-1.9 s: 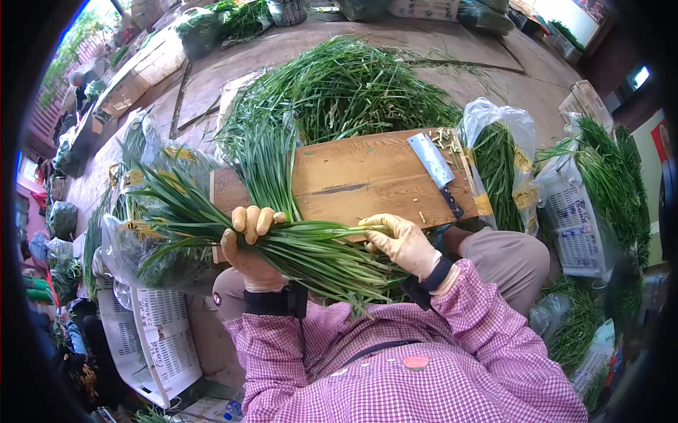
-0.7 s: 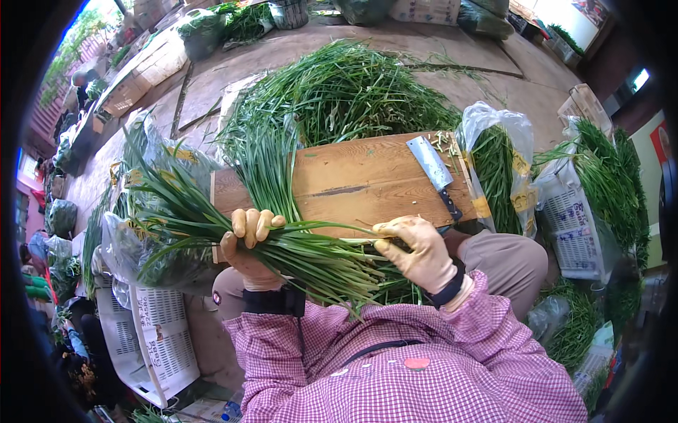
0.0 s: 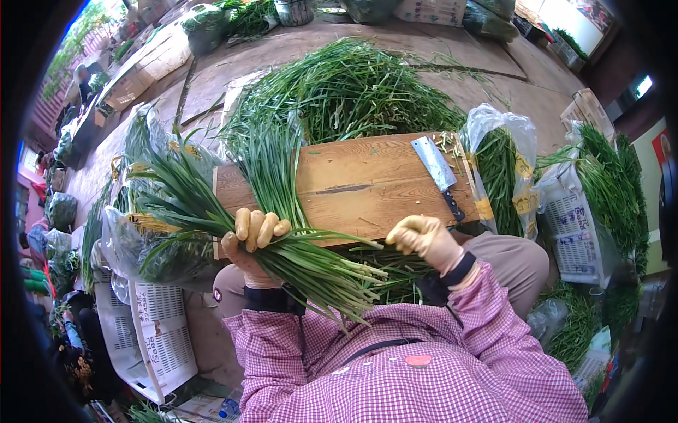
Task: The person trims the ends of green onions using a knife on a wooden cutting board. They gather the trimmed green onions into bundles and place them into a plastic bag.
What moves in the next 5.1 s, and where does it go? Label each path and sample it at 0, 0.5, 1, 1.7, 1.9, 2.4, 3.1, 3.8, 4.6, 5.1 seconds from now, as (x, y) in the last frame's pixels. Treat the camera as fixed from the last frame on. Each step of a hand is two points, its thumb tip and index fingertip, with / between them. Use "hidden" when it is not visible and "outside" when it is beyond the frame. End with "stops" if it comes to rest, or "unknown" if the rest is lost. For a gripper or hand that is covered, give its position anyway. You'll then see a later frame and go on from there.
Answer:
bunch of green onions: (263, 243) (265, 227) (279, 216) (327, 192) (312, 195) (296, 189) (334, 187) (358, 198) (353, 199) (350, 198)
left hand: (229, 233)/(240, 239) (253, 218)/(262, 223) (282, 200)/(286, 199) (354, 209)/(355, 204) (338, 210)/(341, 207) (321, 206)/(326, 194) (348, 214)/(359, 202) (348, 234)/(344, 225) (357, 227)/(360, 227) (354, 228)/(362, 226)
right hand: (395, 232)/(391, 242) (367, 243)/(361, 215) (337, 292)/(328, 255) (348, 253)/(357, 231) (361, 254)/(354, 232) (378, 247)/(374, 223) (375, 237)/(368, 233) (390, 227)/(382, 230) (380, 231)/(378, 240) (380, 224)/(375, 242)

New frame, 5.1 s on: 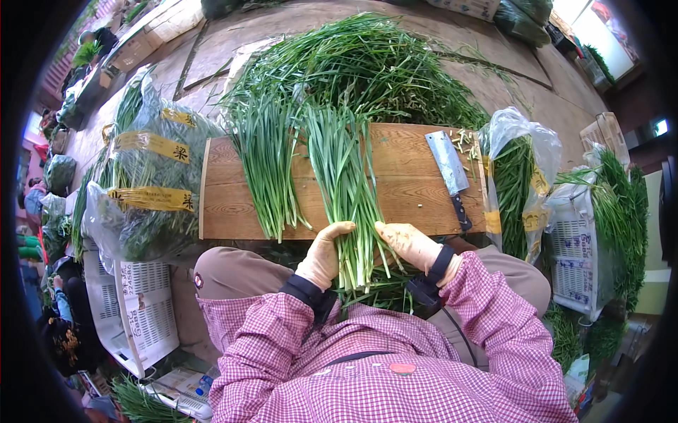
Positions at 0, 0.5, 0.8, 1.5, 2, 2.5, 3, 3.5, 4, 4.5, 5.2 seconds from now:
bunch of green onions: (350, 190) (345, 190) (350, 191) (348, 190) (337, 185) (340, 187) (345, 190) (348, 190) (340, 187) (328, 183) (346, 182)
single green onion leaf: hidden hidden hidden hidden hidden hidden hidden hidden hidden (419, 182) (404, 190)
left hand: (349, 226)/(359, 224) (351, 224)/(373, 217) (355, 225)/(379, 224) (355, 224)/(366, 226) (344, 213)/(358, 214) (357, 218)/(363, 215) (353, 228)/(372, 216) (353, 226)/(360, 225) (362, 226)/(369, 215) (350, 223)/(352, 216) (369, 236)/(372, 216)
right hand: (379, 225)/(371, 243) (389, 219)/(398, 216) (357, 266)/(358, 248) (363, 258)/(365, 252) (387, 314)/(388, 306) (387, 260)/(387, 246) (367, 256)/(372, 240) (370, 241)/(374, 240) (380, 229)/(377, 231) (470, 235)/(464, 237) (351, 224)/(353, 210)

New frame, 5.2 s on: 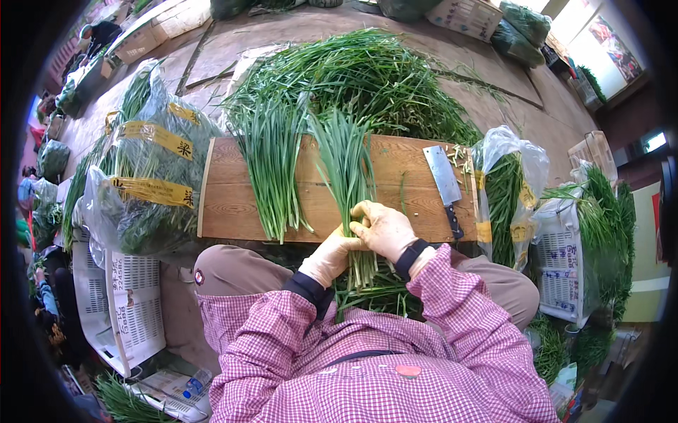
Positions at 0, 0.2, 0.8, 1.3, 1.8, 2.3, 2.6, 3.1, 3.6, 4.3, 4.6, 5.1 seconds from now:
bunch of green onions: (350, 188) (347, 189) (349, 192) (351, 193) (315, 158) (280, 160) (279, 163) (277, 159) (280, 161) stops
left hand: (370, 240)/(373, 221) (364, 242)/(369, 224) (361, 226)/(367, 226) (363, 227)/(374, 227) (327, 200)/(330, 191) (289, 197)/(252, 180) (273, 203)/(254, 180) (290, 203)/(250, 182) (294, 214)/(255, 184) (282, 221)/(257, 184) (287, 216)/(258, 184) (282, 222)/(257, 182)
right hand: (353, 228)/(355, 215) (372, 226)/(369, 225) (371, 246)/(374, 234) (402, 231)/(401, 229) (315, 235)/(321, 228) (316, 214)/(329, 209) (305, 219)/(313, 213) (283, 188)/(283, 175) (314, 157)/(320, 158) (284, 210)/(284, 201) (285, 208)/(289, 209) (306, 216)/(303, 217)

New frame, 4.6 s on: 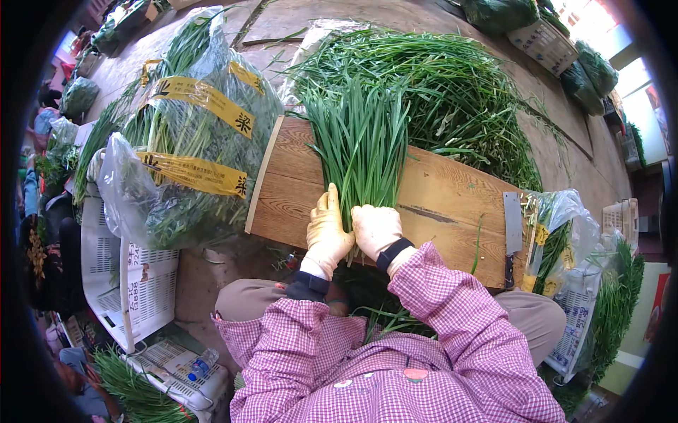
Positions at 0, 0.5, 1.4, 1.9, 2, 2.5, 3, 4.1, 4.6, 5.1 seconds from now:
left hand: (355, 229)/(328, 185) (348, 235)/(329, 183) (366, 235)/(333, 185) (346, 227)/(330, 183) (344, 226)/(329, 183) (374, 221)/(333, 177) (367, 231)/(344, 182) (370, 226)/(345, 181) (375, 239)/(348, 182) (379, 230)/(347, 181)
right hand: (357, 221)/(359, 222) (397, 253)/(391, 251) (370, 202)/(374, 197) (404, 267)/(409, 266) (399, 267)/(405, 265) (374, 261)/(390, 256) (384, 291)/(378, 291) (377, 221)/(385, 222) (380, 229)/(385, 232) (383, 238)/(384, 240)

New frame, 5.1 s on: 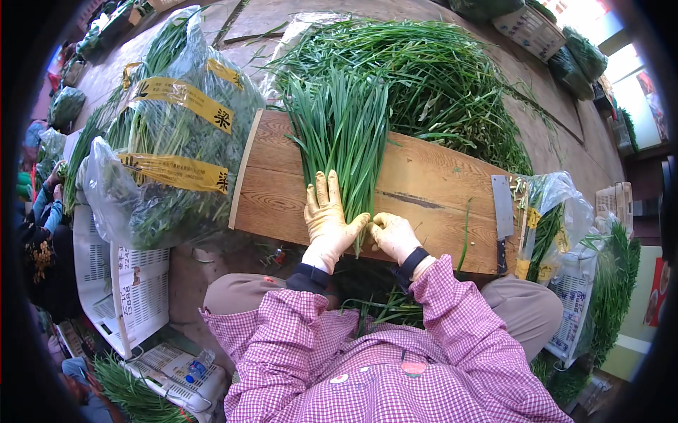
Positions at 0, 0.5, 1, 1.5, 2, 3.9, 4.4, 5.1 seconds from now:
left hand: (364, 220)/(329, 171) (362, 225)/(329, 171) (359, 221)/(330, 171) (351, 216)/(328, 170) stops
right hand: (369, 227)/(370, 229) (366, 232)/(363, 238) (428, 318)/(431, 315) (361, 222)/(373, 216) (389, 208)/(394, 210) (362, 234)/(363, 225) (364, 238)/(363, 228) (358, 312)/(361, 312)

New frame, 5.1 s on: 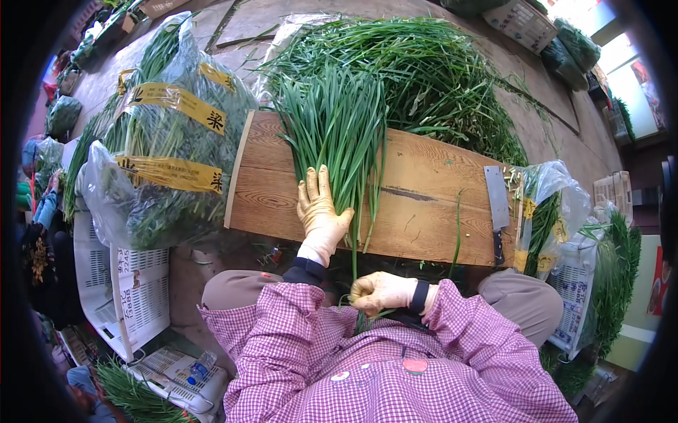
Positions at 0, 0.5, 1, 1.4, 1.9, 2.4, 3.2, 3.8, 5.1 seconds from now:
bunch of green onions: (339, 157) (338, 153) (338, 153) (331, 150) (309, 149) stops
left hand: (348, 212)/(322, 167) (344, 193)/(322, 161) (336, 189)/(298, 163) (335, 192)/(299, 170) (310, 194)/(276, 173) (363, 201)/(348, 161) (401, 275)/(411, 263) (384, 297)/(391, 287) (372, 311)/(379, 297)
right hand: (354, 307)/(357, 308) (389, 307)/(389, 305) (362, 253)/(357, 251) (351, 200)/(350, 197) (373, 209)/(371, 200) (380, 305)/(372, 286) (524, 271)/(529, 257) (510, 280)/(512, 274) (515, 221)/(542, 215)

